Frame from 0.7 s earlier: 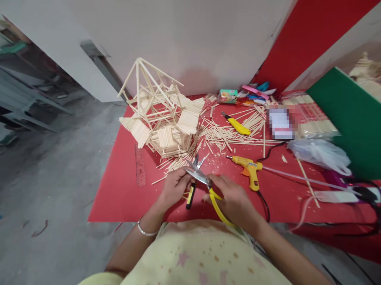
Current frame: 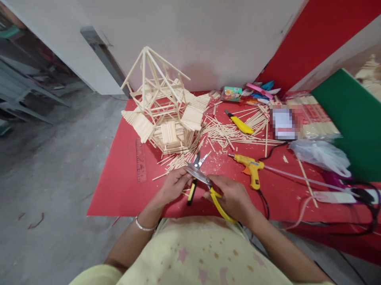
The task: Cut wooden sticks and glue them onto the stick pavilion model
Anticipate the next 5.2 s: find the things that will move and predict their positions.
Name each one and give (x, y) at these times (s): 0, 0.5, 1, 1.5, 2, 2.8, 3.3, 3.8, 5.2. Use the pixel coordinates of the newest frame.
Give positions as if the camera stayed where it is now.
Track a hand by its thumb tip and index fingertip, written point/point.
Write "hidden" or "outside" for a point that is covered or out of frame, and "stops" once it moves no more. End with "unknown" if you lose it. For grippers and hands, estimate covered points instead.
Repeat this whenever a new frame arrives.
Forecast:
yellow hot glue gun: (251, 166) (251, 166) (251, 166) (251, 166) (251, 166) (251, 166) (251, 166) (251, 166) (248, 137)
short wooden stick piece: (189, 172) (189, 171) (189, 172) (187, 170) (191, 171) (157, 141) (158, 137) stops
left hand: (193, 173)/(190, 182) (193, 173)/(194, 174) (194, 174)/(193, 178) (192, 171)/(191, 172) (192, 173)/(192, 175) (157, 140)/(161, 144) (159, 133)/(163, 145) (160, 133)/(164, 144) (160, 135)/(163, 141)
right hand: (205, 193)/(207, 180) (205, 193)/(207, 175) (204, 194)/(205, 180) (201, 191)/(204, 177) (205, 189)/(207, 181) (216, 186)/(221, 182) (184, 179)/(184, 171) (183, 175)/(185, 169) (238, 156)/(245, 141)

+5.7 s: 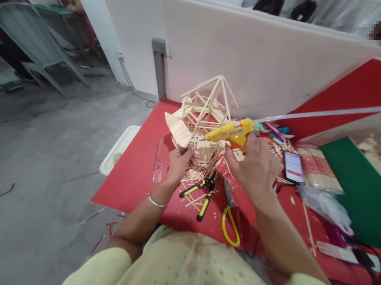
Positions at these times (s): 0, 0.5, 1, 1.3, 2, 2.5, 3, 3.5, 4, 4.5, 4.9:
yellow hot glue gun: (233, 132) (217, 131) (217, 131) (219, 128) (220, 128) (217, 127) (218, 128) (219, 128) (218, 127) (221, 128) (224, 130)
right hand: (230, 148)/(246, 131) (225, 143)/(228, 127) (227, 144)/(227, 128) (228, 141)/(231, 123) (229, 142)/(232, 124) (227, 142)/(228, 123) (228, 141)/(230, 123) (228, 142)/(231, 124) (228, 141)/(230, 124) (228, 142)/(233, 124) (229, 145)/(236, 128)

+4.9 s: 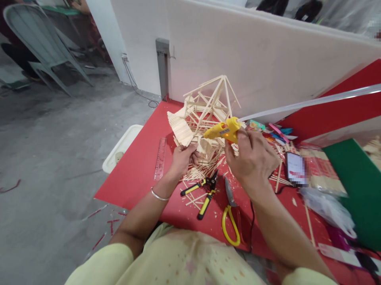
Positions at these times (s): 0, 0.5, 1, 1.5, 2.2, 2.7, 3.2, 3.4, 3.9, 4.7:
yellow hot glue gun: (226, 130) (226, 130) (226, 131) (258, 152) (269, 208) stops
short wooden stick piece: hidden hidden hidden hidden hidden (233, 170) (225, 178) (213, 179) (207, 175) (195, 151)
left hand: (199, 144)/(197, 151) (199, 144)/(197, 152) (198, 144)/(197, 152) (195, 143)/(197, 152) (214, 184)/(214, 184) (209, 183)/(210, 178) (209, 181)/(208, 173) (210, 185)/(209, 183) (204, 179)/(205, 181) (198, 150)/(195, 153)
right hand: (231, 144)/(237, 128) (231, 144)/(238, 128) (228, 146)/(237, 131) (245, 166)/(271, 158) (262, 216)/(270, 216) (240, 177)/(240, 174) (232, 183)/(226, 180) (224, 185)/(216, 179) (219, 178)/(210, 172) (210, 186)/(204, 178)

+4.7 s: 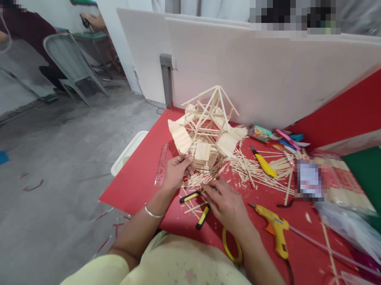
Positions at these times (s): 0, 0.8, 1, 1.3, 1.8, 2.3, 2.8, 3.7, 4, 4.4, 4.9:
scissors with yellow and red handles: (230, 241) (230, 241) (230, 241) (230, 241) (230, 241) (230, 241) (230, 241) (230, 241) (247, 225) (252, 238) (252, 238)
black and yellow snips: (200, 201) (200, 201) (200, 201) (200, 201) (200, 201) (200, 201) (200, 201) (200, 201) (200, 201) (206, 194) (230, 217)
short wooden stick piece: (193, 158) (193, 160) (193, 160) (193, 159) (193, 160) (193, 159) (193, 160) (217, 190) (218, 188) (201, 185) (200, 186)
left hand: (195, 158)/(192, 160) (196, 159)/(193, 159) (196, 159)/(193, 159) (196, 159)/(193, 159) (196, 159)/(193, 159) (196, 159)/(193, 158) (196, 159)/(193, 159) (217, 192)/(218, 195) (220, 190)/(219, 192) (203, 187)/(202, 187) (203, 188)/(202, 188)
right hand: (207, 195)/(202, 185) (206, 197)/(202, 188) (206, 197)/(201, 189) (206, 197)/(202, 188) (205, 198)/(201, 190) (205, 200)/(201, 191) (204, 201)/(200, 193) (248, 216)/(247, 206) (234, 234)/(240, 218) (206, 207)/(216, 190) (225, 230)/(216, 223)

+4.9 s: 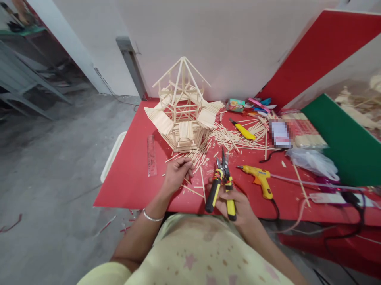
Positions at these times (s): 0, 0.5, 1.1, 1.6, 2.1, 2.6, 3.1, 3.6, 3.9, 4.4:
black and yellow snips: (223, 179) (229, 184) (216, 168) (212, 170) (209, 169) (218, 164) (213, 159) (229, 182) (215, 183) (213, 181)
short wooden stick piece: (190, 162) (196, 158) (199, 161) (198, 162) (197, 163) (199, 165) (199, 163) (200, 161) (201, 164) (200, 166)
left hand: (194, 162)/(193, 163) (200, 161)/(198, 160) (201, 163)/(200, 162) (202, 164)/(200, 163) (204, 165)/(201, 166) (207, 171)/(202, 163) (198, 169)/(199, 172) (205, 162)/(203, 162) (207, 165)/(206, 166) (205, 166)/(206, 168)
right hand: (220, 190)/(212, 188) (238, 202)/(213, 199) (229, 183)/(226, 157) (226, 183)/(221, 159) (224, 183)/(220, 163) (237, 166)/(230, 155) (236, 159)/(224, 150) (241, 202)/(228, 190) (224, 200)/(213, 187) (219, 198)/(211, 188)

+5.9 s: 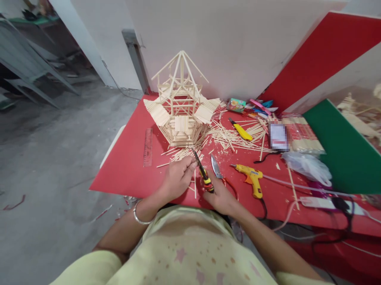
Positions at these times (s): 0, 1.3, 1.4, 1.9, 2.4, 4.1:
black and yellow snips: (205, 177) (202, 173) (203, 173) (206, 180) (207, 183) (192, 163)
short wooden stick piece: (193, 162) (189, 161) (186, 159) (187, 158) (190, 159) (183, 150)
left hand: (196, 164)/(196, 171) (190, 159)/(190, 168) (188, 157)/(189, 165) (189, 157)/(191, 163) (192, 157)/(192, 163) (184, 150)/(186, 152)
right hand: (205, 192)/(199, 177) (205, 190)/(197, 173) (207, 193)/(198, 173) (209, 196)/(202, 186) (209, 203)/(204, 195) (209, 184)/(209, 172)

